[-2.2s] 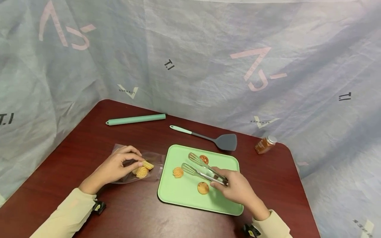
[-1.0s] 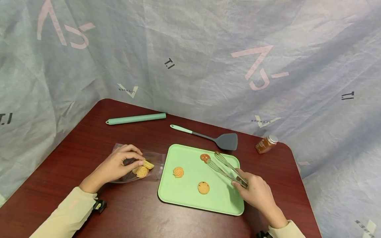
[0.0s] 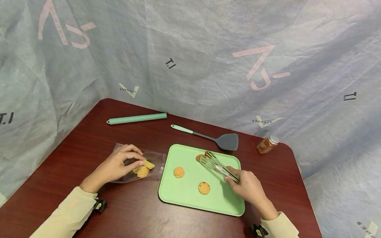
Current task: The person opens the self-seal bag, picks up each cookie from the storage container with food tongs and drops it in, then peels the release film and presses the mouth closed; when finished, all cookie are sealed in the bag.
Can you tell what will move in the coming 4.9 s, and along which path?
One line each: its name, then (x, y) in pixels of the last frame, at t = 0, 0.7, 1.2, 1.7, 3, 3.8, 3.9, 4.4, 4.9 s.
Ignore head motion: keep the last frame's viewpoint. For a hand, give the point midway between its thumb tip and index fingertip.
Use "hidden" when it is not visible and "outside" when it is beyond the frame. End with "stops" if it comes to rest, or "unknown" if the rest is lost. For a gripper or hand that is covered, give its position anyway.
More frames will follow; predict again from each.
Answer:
metal food tongs: (221, 169) (219, 169) (216, 169) (200, 168) (169, 174) (207, 177) (214, 181) (228, 192) (227, 183)
reddish-brown cookie: (201, 159) (200, 159) (196, 159) (179, 159) (147, 171) stops
chocolate chip cookie: (204, 188) (204, 188) (204, 188) (204, 188) (204, 188) (204, 188) (204, 188) (204, 187) (207, 176)
right hand: (227, 173) (225, 172) (222, 172) (205, 172) (176, 178) (212, 180) (219, 185) (234, 196) (233, 186)

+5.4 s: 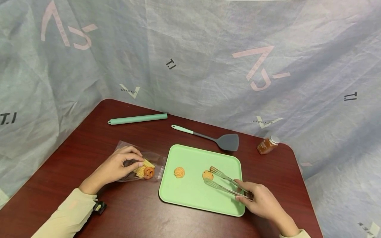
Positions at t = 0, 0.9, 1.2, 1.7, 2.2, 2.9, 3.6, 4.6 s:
metal food tongs: (230, 186) (229, 183) (228, 183) (226, 180) (199, 176) (174, 174) (173, 176) (178, 180)
chocolate chip cookie: (208, 176) (208, 173) (208, 173) (204, 172) (177, 170) hidden hidden (149, 167)
right hand: (236, 189) (236, 187) (236, 186) (232, 185) (206, 180) (180, 178) (174, 179) (179, 181)

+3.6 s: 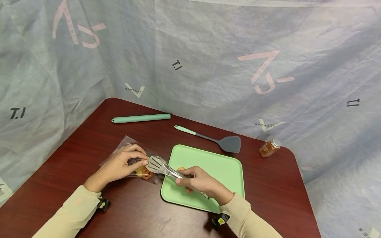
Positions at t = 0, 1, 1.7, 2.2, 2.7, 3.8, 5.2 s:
metal food tongs: (176, 175) (181, 179) (194, 179) (225, 181) (214, 182) (206, 178) (192, 173)
swirl butter cookie: (181, 171) (181, 171) (181, 171) (181, 171) (181, 171) (184, 170) (172, 175)
right hand: (177, 178) (182, 181) (196, 179) (230, 184) (219, 187) (214, 181) (198, 177)

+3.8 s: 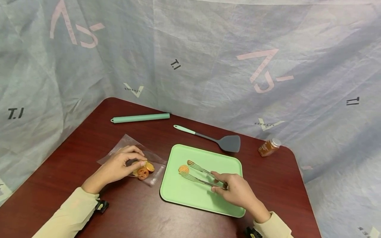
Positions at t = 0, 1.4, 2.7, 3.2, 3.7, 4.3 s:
metal food tongs: (205, 177) (191, 172) (193, 180) (193, 178) (175, 175) (170, 172)
swirl butter cookie: (183, 170) (171, 175) (172, 174) (172, 173) (155, 166) (152, 163)
right hand: (213, 181) (197, 177) (201, 183) (200, 182) (182, 179) (176, 177)

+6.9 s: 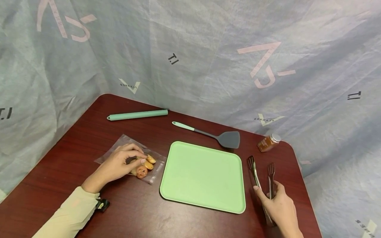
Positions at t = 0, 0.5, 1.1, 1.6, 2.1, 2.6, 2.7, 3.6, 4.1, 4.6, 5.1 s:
clear self-seal bag with cookies: (134, 161) (134, 162) (135, 164) (138, 165) (139, 164) (144, 162) stops
reddish-brown cookie: (141, 172) (141, 172) (141, 172) (141, 172) (141, 172) (151, 166) (151, 166) (152, 165) (152, 165) (151, 166) (149, 167)
chocolate chip cookie: (149, 165) (149, 165) (149, 165) (149, 165) (149, 165) (154, 158) stops
swirl butter cookie: (151, 159) (151, 159) (151, 159) (151, 159) (151, 159) (151, 152) stops
left hand: (146, 161) (146, 160) (147, 159) (160, 147) (163, 158) (163, 146) (163, 145) (163, 146) (162, 148) stops
right hand: (268, 185) (264, 185) (237, 167) (190, 157) (187, 162) (181, 162) (179, 160) (166, 146) (164, 147) (165, 148) (166, 150)

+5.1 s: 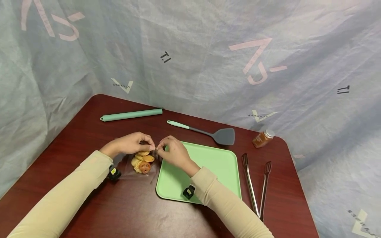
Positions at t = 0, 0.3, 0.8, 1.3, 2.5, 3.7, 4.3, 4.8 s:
clear self-seal bag with cookies: (138, 162) (136, 163) (140, 161) (140, 161) (141, 162) (141, 162) (142, 160) (168, 124)
reddish-brown cookie: (145, 167) (144, 168) (146, 168) (146, 167) (149, 168) (149, 167) (149, 165) (174, 135)
chocolate chip cookie: (149, 159) (145, 158) (149, 158) (149, 157) (151, 159) (151, 158) (150, 155) (163, 134)
swirl butter cookie: (143, 153) (140, 153) (146, 152) (146, 151) (147, 153) (147, 152) (145, 150) (153, 129)
thin release film strip: hidden (158, 159) (161, 163) (163, 187) (169, 221) (182, 213) stops
left hand: (156, 149) (153, 147) (159, 145) (158, 144) (159, 146) (159, 144) (156, 139) (158, 102)
right hand: (161, 149) (164, 152) (167, 164) (171, 196) (183, 224) (166, 173) (160, 169) (194, 126)

